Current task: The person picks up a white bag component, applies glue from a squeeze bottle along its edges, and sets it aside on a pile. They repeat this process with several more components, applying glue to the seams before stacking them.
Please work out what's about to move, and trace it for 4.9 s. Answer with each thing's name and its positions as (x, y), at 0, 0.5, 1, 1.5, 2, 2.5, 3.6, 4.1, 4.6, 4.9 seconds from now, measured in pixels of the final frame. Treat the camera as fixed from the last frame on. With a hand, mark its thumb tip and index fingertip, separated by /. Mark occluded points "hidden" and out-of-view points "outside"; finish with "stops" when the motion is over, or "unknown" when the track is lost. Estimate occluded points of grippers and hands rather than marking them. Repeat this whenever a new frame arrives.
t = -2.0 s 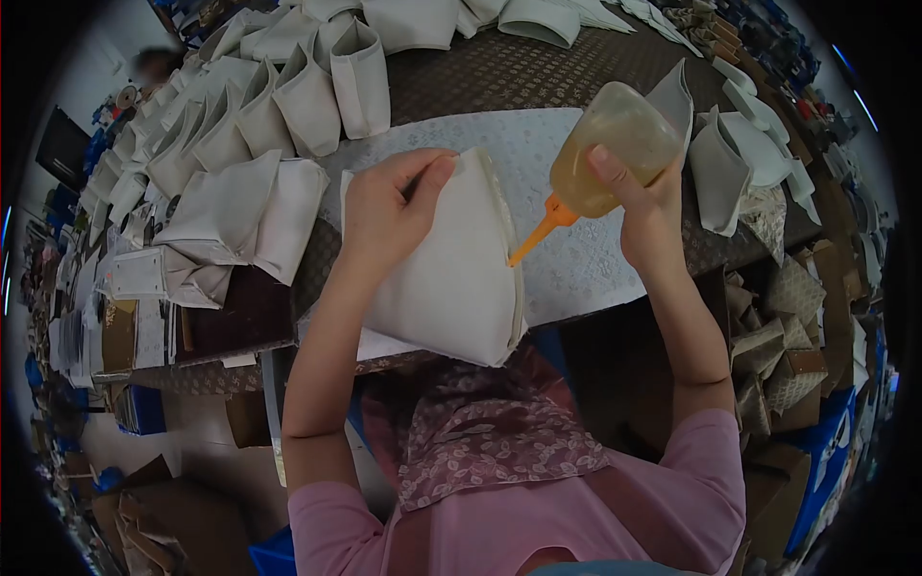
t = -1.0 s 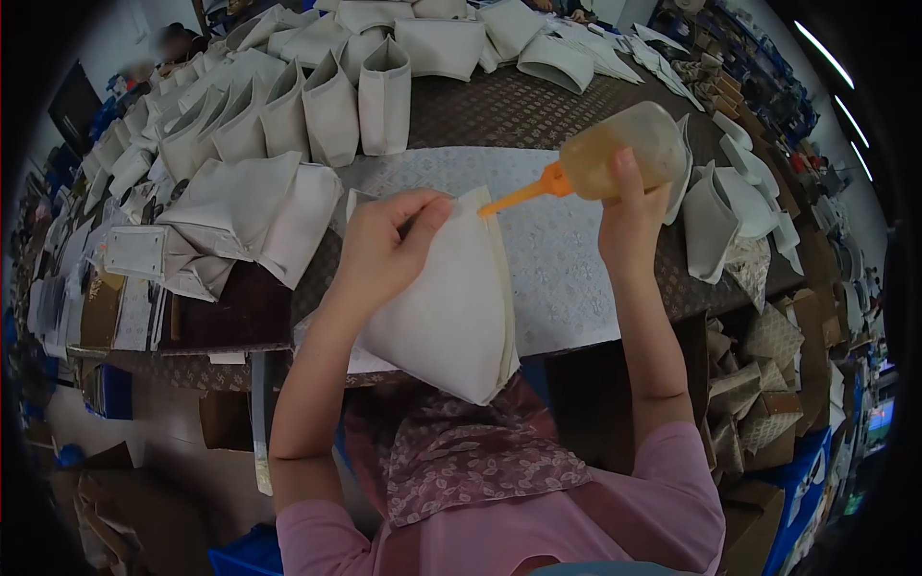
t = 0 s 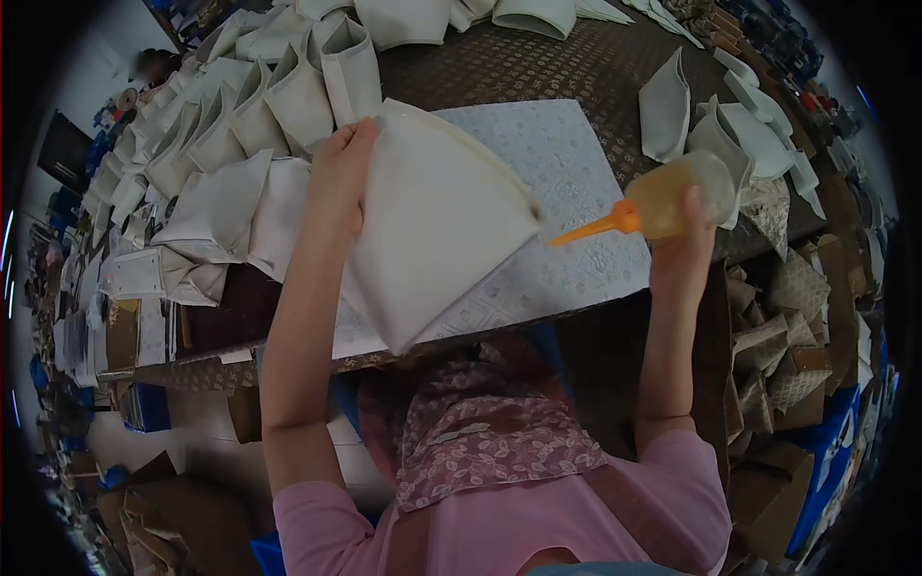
glue squeeze bottle with orange nozzle: (670, 199) (664, 217) (658, 196) (637, 183) (634, 218) (620, 281) (624, 272) (711, 189) (658, 102) (644, 94)
white bag pouch: (432, 223) (473, 231) (476, 233) (477, 233) (490, 225) (489, 222) (479, 215) (478, 170) (455, 254) (449, 255)
left hand: (371, 122)/(383, 132) (467, 259)/(472, 245) (489, 281)/(489, 276) (492, 275)/(495, 276) (508, 259)/(516, 256) (508, 254)/(520, 251) (489, 251)/(514, 241) (495, 203)/(492, 168) (469, 167)/(470, 163) (465, 170)/(466, 167)
right hand: (687, 193)/(688, 171) (665, 218)/(688, 209) (659, 191)/(687, 192) (624, 180)/(669, 173) (637, 205)/(650, 210) (628, 268)/(636, 261) (626, 267)/(649, 257) (728, 189)/(726, 168) (665, 87)/(683, 90) (647, 81)/(670, 79)

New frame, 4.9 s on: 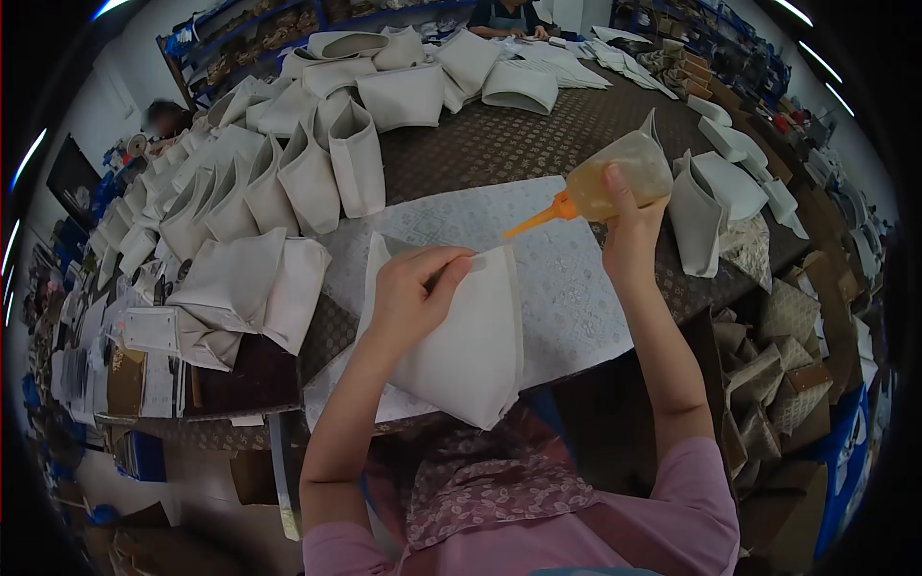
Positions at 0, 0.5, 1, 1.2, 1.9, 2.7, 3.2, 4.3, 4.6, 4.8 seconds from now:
glue squeeze bottle with orange nozzle: (614, 180) (594, 208) (586, 281) (575, 304) (552, 162) (554, 249) (557, 293) (645, 280) stops
white bag pouch: (455, 336) (448, 331) (423, 290) (425, 294) (427, 332) (428, 317) (431, 307) (471, 236) (448, 233) (436, 192)
left hand: (466, 263)/(467, 259) (446, 254)/(448, 249) (384, 212)/(387, 212) (392, 218)/(390, 219) (402, 256)/(406, 259) (398, 239)/(398, 241) (398, 238)/(397, 241) (453, 224)/(454, 216) (410, 211)/(420, 191) (394, 161)/(406, 150)
right hand: (614, 170)/(636, 159) (583, 207)/(616, 174) (569, 284)/(633, 235) (557, 313)/(626, 252) (541, 158)/(578, 128) (527, 272)/(590, 189) (534, 305)/(589, 243) (653, 270)/(663, 276) (650, 280)/(660, 288) (651, 278)/(655, 284)

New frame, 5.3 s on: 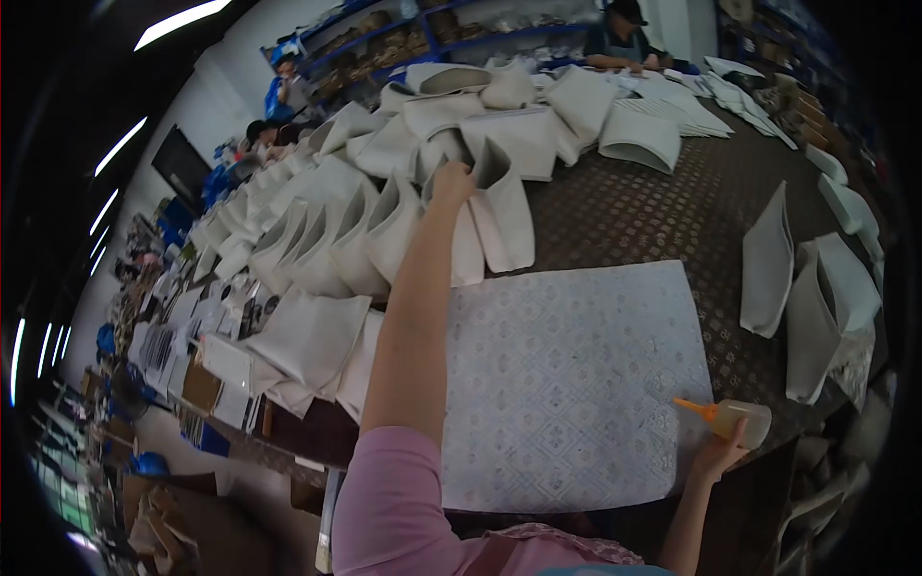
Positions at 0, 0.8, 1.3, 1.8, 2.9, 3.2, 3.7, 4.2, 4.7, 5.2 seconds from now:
glue squeeze bottle with orange nozzle: (738, 422) (737, 421) (737, 425) (737, 428) (672, 398) (676, 414) (664, 405) (657, 396) (651, 427) (631, 478)
white bag pouch: (310, 338) (326, 336) (321, 339) (331, 348) (494, 443) (495, 444) (496, 447) stops
left hand: (471, 174)/(470, 172) (291, 315)/(290, 312) (333, 310)/(331, 303) (293, 302)/(293, 290) (524, 501)/(528, 474) (511, 497)/(520, 490) (508, 499)/(523, 486) (512, 500)/(529, 486) (518, 494)/(538, 477) (516, 493)/(539, 478)
right hand: (746, 422)/(749, 417) (742, 419)/(751, 418) (745, 426)/(754, 423) (747, 429)/(755, 421) (677, 401)/(698, 382) (660, 430)/(721, 384) (649, 417)/(704, 371) (650, 398)/(691, 370) (648, 426)/(681, 403) (636, 473)/(659, 451)

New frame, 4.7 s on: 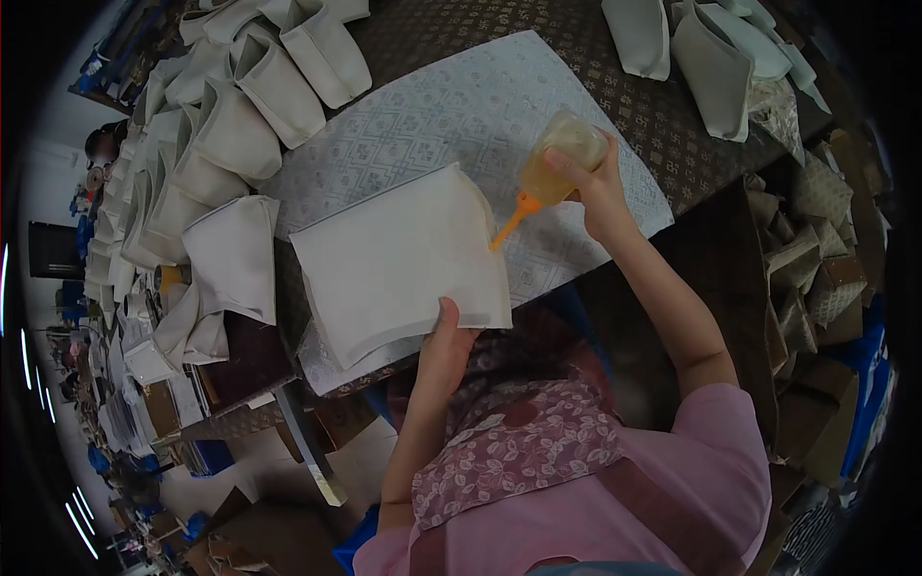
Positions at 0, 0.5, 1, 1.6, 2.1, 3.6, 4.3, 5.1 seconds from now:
glue squeeze bottle with orange nozzle: (558, 163) (567, 234) (563, 137) (584, 263) (646, 100) (558, 116) (527, 109) (472, 77)
white bag pouch: (402, 264) (403, 263) (403, 262) (403, 265) (348, 237) (358, 266) (350, 265) (346, 282)
left hand: (443, 298)/(460, 274) (440, 298)/(461, 275) (440, 299)/(460, 275) (459, 318)/(464, 291) (384, 240)/(375, 217) (306, 150)/(313, 145) (299, 161)/(307, 159) (294, 173)/(309, 171)
right hand: (550, 154)/(583, 132) (568, 219)/(585, 197) (553, 137)/(593, 108) (575, 270)/(608, 221) (683, 97)/(660, 63) (527, 132)/(599, 34) (494, 145)/(578, 22) (446, 81)/(488, 1)

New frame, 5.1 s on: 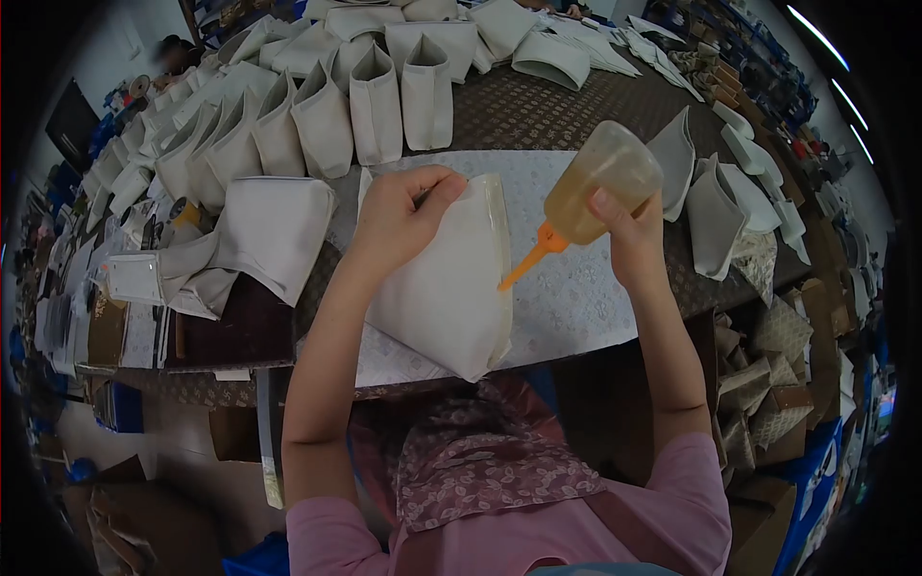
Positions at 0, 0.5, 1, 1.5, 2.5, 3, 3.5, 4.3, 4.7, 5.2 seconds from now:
glue squeeze bottle with orange nozzle: (599, 186) (619, 161) (644, 256) (670, 270) (636, 236) (632, 271) (642, 247) (651, 232) (645, 230) (634, 271)
white bag pouch: (447, 279) (449, 284) (464, 244) (480, 250) (491, 262) (501, 254) (491, 254) (481, 261) (486, 259) (489, 254)
left hand: (456, 182)/(455, 188) (457, 185)/(453, 192) (431, 145)/(434, 153) (451, 273)/(471, 261) (501, 301)/(505, 300) (513, 290)/(520, 285) (480, 292)/(496, 283) (467, 297)/(486, 287) (475, 298)/(494, 289) unknown
right hand: (598, 184)/(618, 145) (612, 168)/(652, 135) (655, 249)/(661, 229) (676, 270)/(694, 264) (637, 232)/(658, 229) (642, 263)/(640, 263) (653, 242)/(648, 237) (660, 228)/(668, 225) (648, 223)/(673, 229) (640, 262)/(649, 261)

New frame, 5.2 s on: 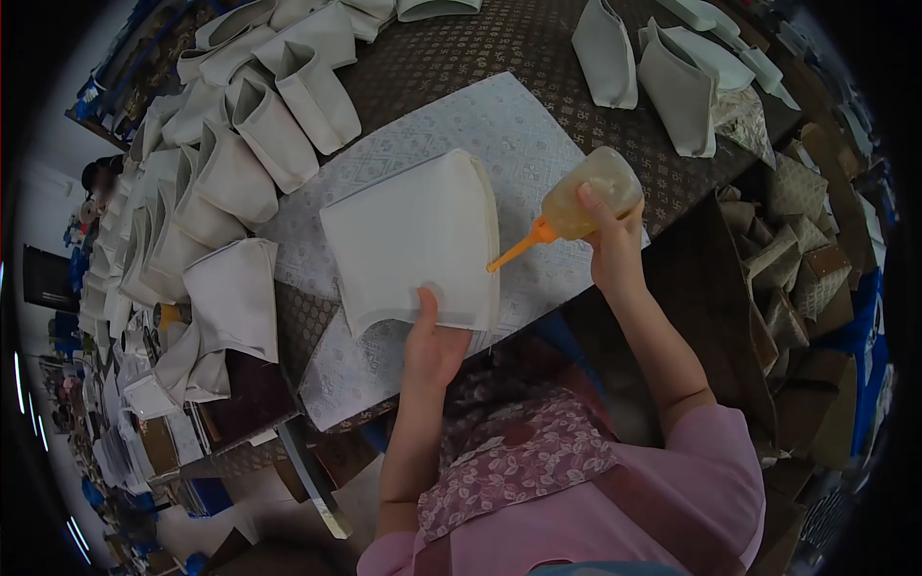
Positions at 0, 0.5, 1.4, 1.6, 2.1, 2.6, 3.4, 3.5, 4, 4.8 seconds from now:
glue squeeze bottle with orange nozzle: (588, 197) (579, 222) (577, 214) (584, 149) (601, 234) (657, 177) (580, 50) (588, 46) (560, 55) (518, 51)
white bag pouch: (411, 247) (410, 241) (413, 249) (415, 247) (420, 241) (399, 208) (408, 301) (408, 301) (403, 320) (399, 332)
right hand: (586, 188)/(606, 175) (578, 219)/(596, 194) (578, 213)/(589, 186) (584, 141)/(606, 128) (604, 234)/(624, 209) (686, 174)/(667, 148) (579, 35)/(619, 16) (585, 34)/(624, 14) (558, 38)/(570, 9) (489, 43)/outside

